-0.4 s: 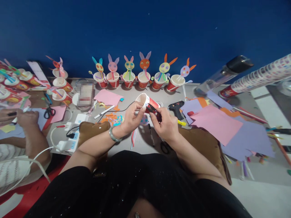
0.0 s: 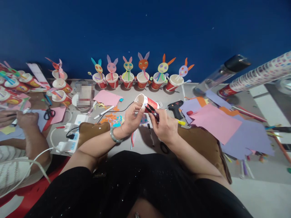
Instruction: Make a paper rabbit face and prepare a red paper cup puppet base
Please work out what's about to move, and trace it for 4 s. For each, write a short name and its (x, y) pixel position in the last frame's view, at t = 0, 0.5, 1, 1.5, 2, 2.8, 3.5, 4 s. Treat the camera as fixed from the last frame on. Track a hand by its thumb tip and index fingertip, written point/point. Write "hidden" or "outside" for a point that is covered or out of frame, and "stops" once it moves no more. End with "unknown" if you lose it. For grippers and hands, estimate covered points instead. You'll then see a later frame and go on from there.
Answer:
red paper cup: (146, 104) (149, 104) (148, 104) (146, 103) (148, 104) (148, 108) (147, 113) (146, 119)
right hand: (150, 113)/(153, 110) (150, 114)/(152, 113) (150, 115)/(152, 113) (150, 115)/(151, 114) (150, 115)/(151, 113) (154, 113)/(157, 113) (154, 114)/(157, 113) (155, 116)/(157, 116)

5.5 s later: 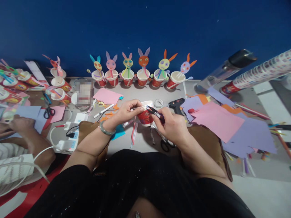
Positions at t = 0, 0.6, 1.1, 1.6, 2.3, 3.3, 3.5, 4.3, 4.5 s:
red paper cup: (145, 113) (147, 107) (147, 109) (146, 112) (145, 118) (143, 125) (141, 127) (141, 130) (141, 131)
black pen: (156, 113) (153, 109) (154, 110) (155, 112) (157, 114) (154, 117) (153, 117) (155, 121) (155, 121)
left hand: (147, 108)/(142, 111) (146, 106)/(142, 110) (146, 106)/(142, 109) (145, 106)/(142, 109) (147, 111)/(141, 113) (144, 115)/(139, 116) (143, 116)/(138, 117) (144, 120)/(139, 122) (144, 120)/(139, 122)
right hand: (154, 115)/(158, 115) (152, 113)/(155, 114) (153, 113)/(156, 114) (154, 114)/(156, 116) (155, 116)/(159, 116) (155, 118)/(158, 119) (155, 118)/(159, 120) (155, 123)/(158, 122) (155, 124)/(159, 123)

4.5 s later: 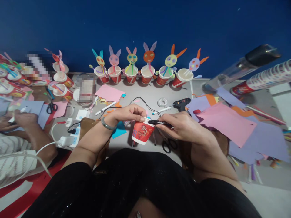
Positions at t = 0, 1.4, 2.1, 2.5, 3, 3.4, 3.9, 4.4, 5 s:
red paper cup: (142, 131) (148, 121) (143, 107) (140, 105) (142, 103) (140, 95) (135, 98) (138, 99) (139, 101)
black pen: hidden hidden (227, 144) (219, 139) (216, 135) (208, 135) (188, 134) (187, 135) (152, 133)
left hand: (147, 121)/(141, 122) (148, 112)/(145, 114) (143, 102)/(139, 103) (139, 101)/(136, 102) (141, 101)/(140, 100) (136, 96)/(135, 96) (139, 100)/(138, 102) (142, 102)/(142, 104) (141, 104)/(142, 106)

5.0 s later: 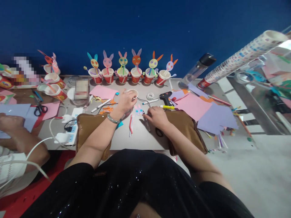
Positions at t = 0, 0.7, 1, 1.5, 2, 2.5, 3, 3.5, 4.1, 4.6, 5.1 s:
red paper cup: (133, 96) (135, 98) (134, 98) (131, 93) (134, 94) (134, 94) (139, 98) stops
black pen: (150, 107) (155, 114) stops
bunch of pink and white straws: (131, 124) (138, 118) (154, 109) (140, 113) (139, 120) (147, 121) (164, 98) (163, 83) (152, 96) (151, 97) (150, 98)
left hand: (135, 98)/(136, 100) (142, 102)/(137, 92) (137, 108)/(135, 86) (134, 98)/(128, 83) (136, 99)/(132, 88) (136, 100)/(132, 88) (142, 104)/(139, 93) (145, 103)/(139, 91) (146, 106)/(140, 93) stops
right hand: (143, 115)/(148, 114) (139, 122)/(143, 125) (152, 109)/(153, 111) (141, 117)/(138, 113) (141, 125)/(137, 122) (151, 125)/(146, 122) (160, 99)/(160, 102) (157, 83)/(159, 83) (146, 95)/(148, 96) (146, 95)/(148, 96) (142, 95)/(146, 97)

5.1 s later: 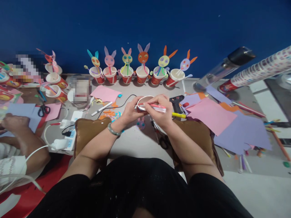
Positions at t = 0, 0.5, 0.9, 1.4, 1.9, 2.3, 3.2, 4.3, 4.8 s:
red paper cup: (145, 104) (143, 104) (144, 106) (145, 106) (143, 108) (141, 104) (145, 105) (142, 108) (141, 109)
bunch of pink and white straws: (154, 108) (159, 107) (159, 106) (162, 104) (160, 104) (152, 98) (147, 98) (142, 100) (146, 107)
left hand: (151, 114)/(145, 99) (149, 114)/(147, 98) (148, 115)/(149, 99) (149, 114)/(147, 95) (143, 102)/(142, 102) (137, 96)/(137, 98) (138, 101)/(140, 99) (143, 108)/(140, 108) (139, 109)/(140, 108)
right hand: (145, 103)/(149, 105) (148, 101)/(146, 102) (147, 103)/(150, 106) (146, 102)/(151, 106) (144, 102)/(149, 105) (147, 102)/(153, 96) (147, 101)/(146, 100) (143, 104)/(140, 104) (139, 107)/(140, 106)

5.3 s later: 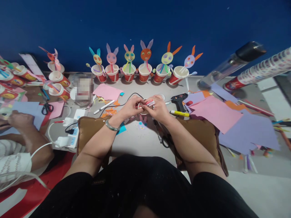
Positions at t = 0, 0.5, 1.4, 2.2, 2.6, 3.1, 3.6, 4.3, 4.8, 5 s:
red paper cup: (144, 108) (144, 108) (145, 107) (144, 102) (146, 103) (145, 103) (143, 103) (142, 102) stops
bunch of pink and white straws: (149, 104) (148, 103) (142, 102) (133, 101) (132, 101) (132, 101) (132, 101) stops
left hand: (143, 109)/(144, 105) (143, 110)/(143, 108) (142, 106)/(141, 107) (145, 101)/(141, 105) (145, 101)/(145, 101) (144, 97)/(142, 100) (143, 98)/(141, 99) (144, 98)/(142, 100) (143, 99)/(142, 102) (143, 100)/(142, 103)
right hand: (142, 105)/(143, 106) (142, 106)/(142, 107) (144, 104)/(146, 97) (142, 110)/(142, 95) (139, 112)/(143, 95) (138, 112)/(142, 95) (137, 112)/(140, 94) (136, 113)/(142, 91) (146, 99)/(140, 99) (146, 99)/(145, 104)

